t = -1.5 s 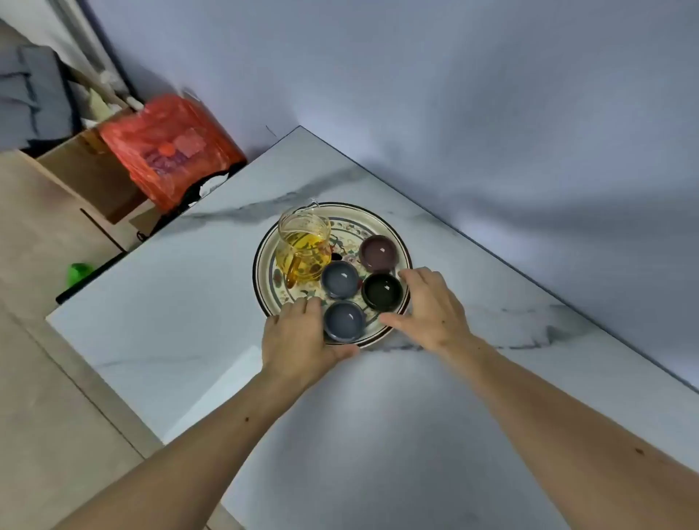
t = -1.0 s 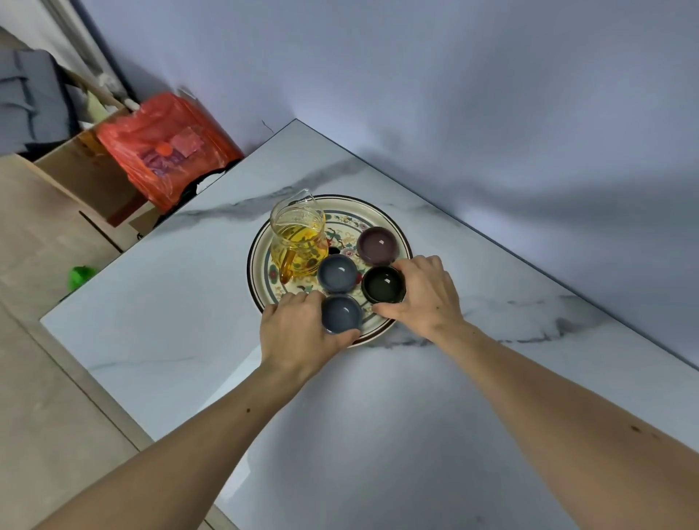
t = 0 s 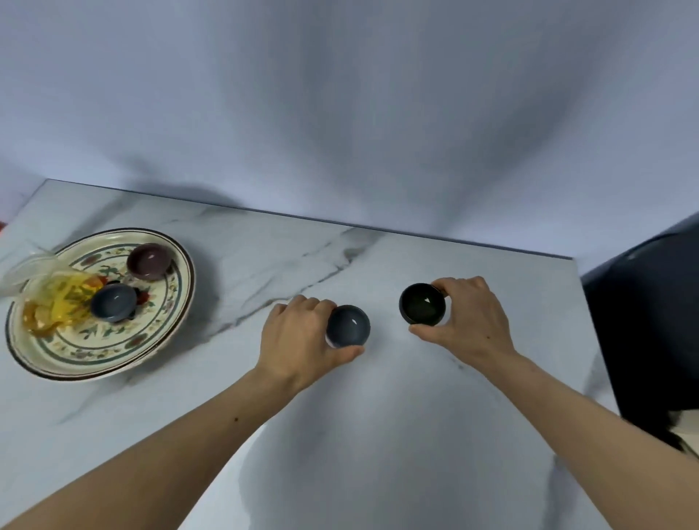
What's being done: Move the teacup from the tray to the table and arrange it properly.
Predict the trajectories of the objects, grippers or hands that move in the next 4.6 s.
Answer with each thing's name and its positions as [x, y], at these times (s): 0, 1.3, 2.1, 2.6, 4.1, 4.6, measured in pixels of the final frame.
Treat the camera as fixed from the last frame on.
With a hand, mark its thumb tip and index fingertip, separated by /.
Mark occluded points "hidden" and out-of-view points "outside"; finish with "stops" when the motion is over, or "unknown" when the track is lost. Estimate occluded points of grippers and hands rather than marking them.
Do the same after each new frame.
blue-gray teacup: [347, 326] [478, 341] stops
dark green teacup: [422, 305] [533, 338] hidden hidden hidden [529, 338]
blue-gray teacup: [114, 302] [114, 302] [114, 302] [114, 302] [149, 295] [317, 336]
purple-brown teacup: [150, 261] [150, 261] [150, 261] [150, 261] [207, 255] [394, 332]
left hand: [363, 342]/[337, 312] [494, 358]/[467, 326] [260, 330]/[239, 303] [123, 325]/[83, 326] [161, 301]/[134, 298] [326, 349]/[303, 329]
right hand: [412, 327]/[431, 293] [526, 353]/[541, 316] [350, 290]/[346, 258] [180, 264]/[179, 232] [207, 281]/[209, 238] [384, 360]/[397, 315]

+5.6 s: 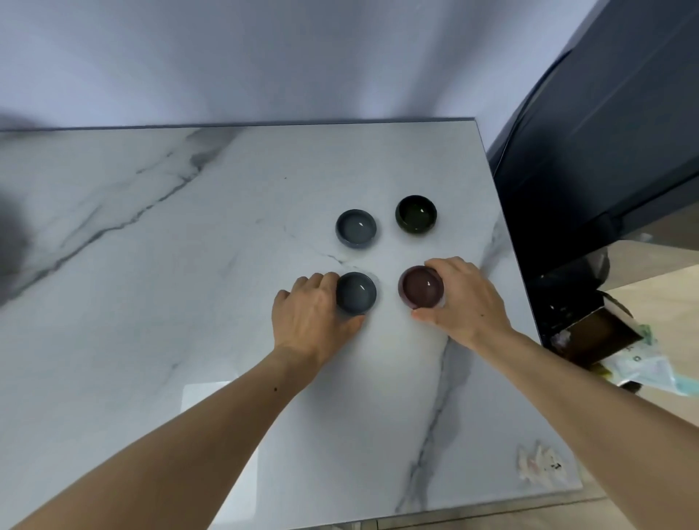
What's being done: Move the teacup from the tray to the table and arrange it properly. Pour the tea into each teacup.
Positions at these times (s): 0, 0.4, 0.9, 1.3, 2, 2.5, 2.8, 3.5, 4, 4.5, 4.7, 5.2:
glass fairness cup with amber handle: outside outside outside outside outside outside outside [90, 186] [368, 152] [479, 176] [478, 189] [474, 187]
left hand: [359, 305]/[338, 281] [328, 297]/[309, 270] [78, 296]/[65, 272] outside outside outside outside [33, 279]/[24, 255] [274, 232]/[262, 206] [407, 234]/[385, 193] [414, 238]/[391, 192] [421, 232]/[401, 197]
right hand: [412, 311]/[425, 264] [414, 292]/[423, 243] [251, 240]/[248, 197] outside outside outside outside [99, 195]/[99, 220] [414, 144]/[405, 174] [521, 148]/[528, 183] [506, 158]/[521, 187] [473, 170]/[500, 178]

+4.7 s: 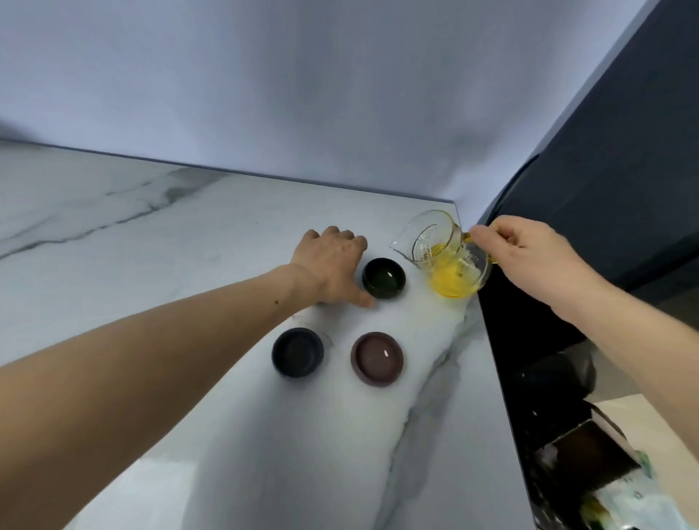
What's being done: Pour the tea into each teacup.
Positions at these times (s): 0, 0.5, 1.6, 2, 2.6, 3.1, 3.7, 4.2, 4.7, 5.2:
glass fairness cup with amber handle: [447, 257] [445, 256] [437, 239] [438, 246] [456, 282] [445, 332] [432, 324] [427, 315] [442, 333] [442, 284]
left hand: [377, 301]/[360, 251] [387, 296]/[370, 259] [387, 297]/[368, 263] [386, 299]/[367, 264] [384, 363]/[360, 298] [378, 385]/[348, 337] [378, 383]/[347, 344] [378, 386]/[349, 341] [374, 384]/[348, 340] [346, 331]/[321, 283]
right hand: [473, 224]/[490, 258] [440, 234]/[469, 247] [423, 224]/[458, 227] [430, 233]/[466, 239] [471, 268]/[495, 288] [439, 334]/[477, 332] [417, 334]/[452, 317] [417, 324]/[449, 300] [443, 335]/[489, 348] [451, 275]/[476, 279]

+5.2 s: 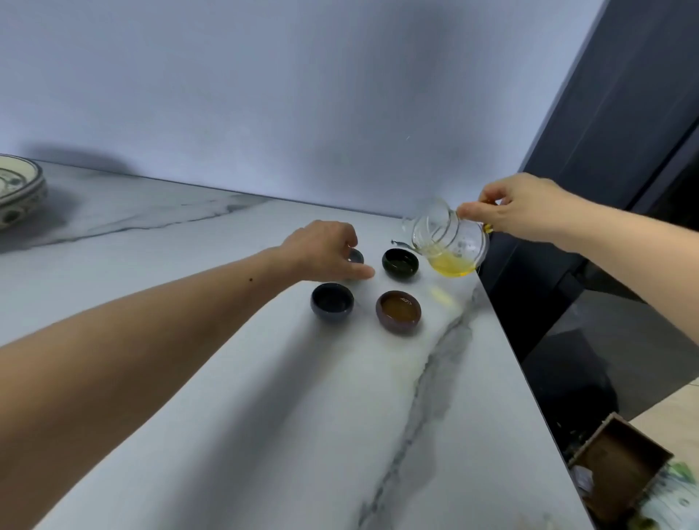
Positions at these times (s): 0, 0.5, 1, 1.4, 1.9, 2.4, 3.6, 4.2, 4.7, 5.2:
glass fairness cup with amber handle: [449, 240] [394, 226] [375, 224] [369, 218] [368, 212] [383, 223] [380, 249] [361, 250] [352, 246] [348, 244]
left hand: [375, 271]/[353, 246] [350, 283]/[331, 251] [354, 277]/[332, 256] [354, 276]/[333, 253] [354, 274]/[334, 252] [355, 276]/[333, 254] [341, 324]/[317, 280] [344, 324]/[320, 292] stops
right hand: [453, 204]/[473, 219] [387, 203]/[411, 205] [367, 203]/[384, 196] [360, 195]/[376, 182] [360, 190]/[376, 174] [377, 202]/[401, 199] [372, 224]/[402, 224] [354, 230]/[374, 214] [343, 232]/[359, 212] [342, 237]/[361, 214]

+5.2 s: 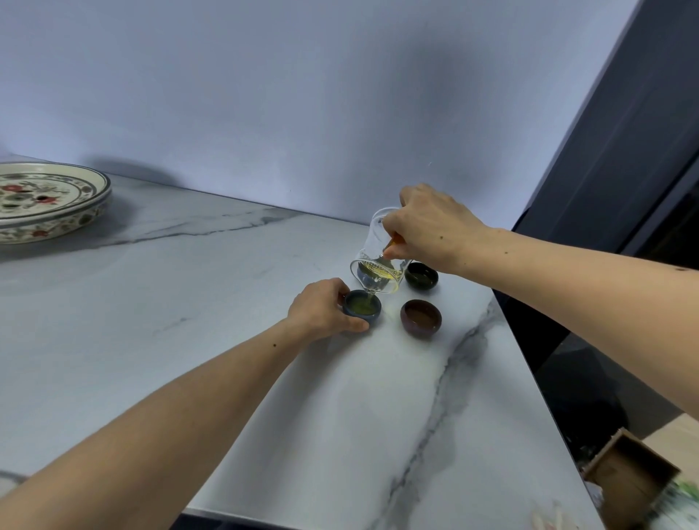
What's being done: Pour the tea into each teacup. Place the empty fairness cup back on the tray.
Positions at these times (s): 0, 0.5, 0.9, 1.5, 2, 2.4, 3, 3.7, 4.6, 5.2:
glass fairness cup with amber handle: [383, 254] [383, 259] [380, 262] [387, 257] [391, 256] [408, 269] [401, 227] [354, 97] [122, 5] [4, 46]
left hand: [370, 325]/[350, 297] [369, 325]/[350, 298] [371, 326]/[353, 298] [370, 325]/[350, 298] [370, 325]/[350, 296] [368, 324]/[347, 294] [346, 269]/[335, 244] [279, 168]/[272, 158] [38, 62]/[43, 65] outside
right hand: [379, 247]/[395, 229] [382, 253]/[397, 235] [378, 257]/[394, 240] [382, 252]/[399, 234] [386, 251]/[404, 235] [407, 250]/[430, 254] [429, 200]/[434, 228] [386, 91]/[386, 113] [160, 5]/[153, 23] [29, 47]/[8, 66]

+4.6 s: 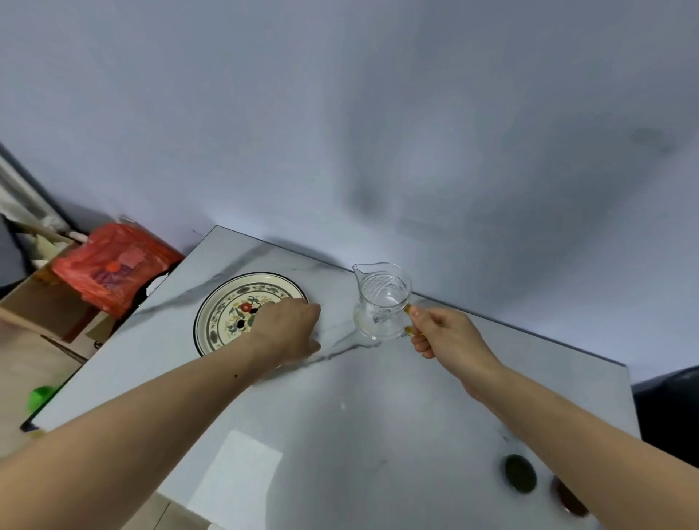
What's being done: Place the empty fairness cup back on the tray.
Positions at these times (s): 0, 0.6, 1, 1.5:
glass fairness cup with amber handle: [382, 303] [277, 284] [249, 298] [240, 307]
left hand: [317, 335]/[310, 314] [233, 313]/[233, 300] [216, 325]/[219, 313] [209, 326]/[213, 317]
right hand: [413, 305]/[411, 332] [297, 294]/[289, 317] [260, 313]/[246, 326] [246, 321]/[232, 334]

